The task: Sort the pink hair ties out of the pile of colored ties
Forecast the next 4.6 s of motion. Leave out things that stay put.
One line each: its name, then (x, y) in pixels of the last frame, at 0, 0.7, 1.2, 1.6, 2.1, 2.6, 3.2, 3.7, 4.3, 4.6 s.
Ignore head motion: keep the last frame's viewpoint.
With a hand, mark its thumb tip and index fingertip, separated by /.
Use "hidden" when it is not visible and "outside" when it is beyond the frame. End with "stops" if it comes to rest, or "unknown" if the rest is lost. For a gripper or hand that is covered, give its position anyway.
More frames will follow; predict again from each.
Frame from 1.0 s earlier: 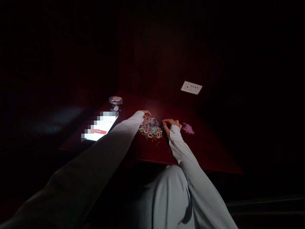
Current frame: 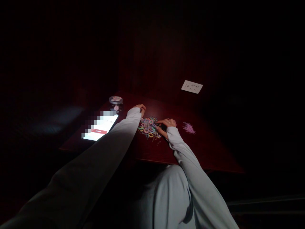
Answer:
left hand: (142, 110)/(145, 110) (143, 112)/(146, 113) (144, 114)/(146, 114) (146, 113)/(147, 114) (157, 133)/(163, 119) (156, 130)/(157, 127) (155, 123)/(155, 122) (153, 119)/(153, 119) stops
right hand: (156, 125)/(156, 123) (148, 136)/(148, 122) (152, 127)/(151, 125) (155, 123)/(154, 122) (158, 121)/(155, 120) (160, 129)/(161, 127) (159, 134)/(157, 127) (160, 129)/(160, 129) (160, 125)/(158, 123) (158, 127)/(156, 124)

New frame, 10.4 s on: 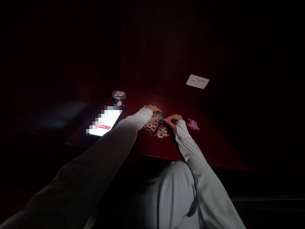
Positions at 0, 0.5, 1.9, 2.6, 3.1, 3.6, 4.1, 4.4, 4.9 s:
pink hair tie: (164, 120) (164, 119) (166, 118) (170, 116) (188, 118) (203, 120) hidden hidden hidden
pinkish-purple hair tie: hidden hidden hidden hidden hidden hidden (164, 121) (167, 119) (179, 119)
left hand: (158, 117)/(161, 113) (165, 126)/(164, 118) (163, 119)/(162, 118) (163, 117)/(162, 118) (163, 117)/(161, 119) (165, 116)/(163, 118) (167, 118)/(164, 119) (166, 116)/(164, 118) (162, 114)/(160, 116)
right hand: (164, 119)/(165, 120) (164, 118)/(165, 120) (165, 118)/(166, 120) (172, 114)/(170, 113) unknown

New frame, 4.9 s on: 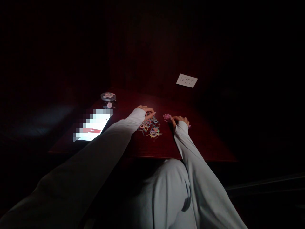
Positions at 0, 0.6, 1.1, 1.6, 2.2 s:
pinkish-purple hair tie: (171, 118) (174, 119) (173, 120) (180, 122) (190, 124)

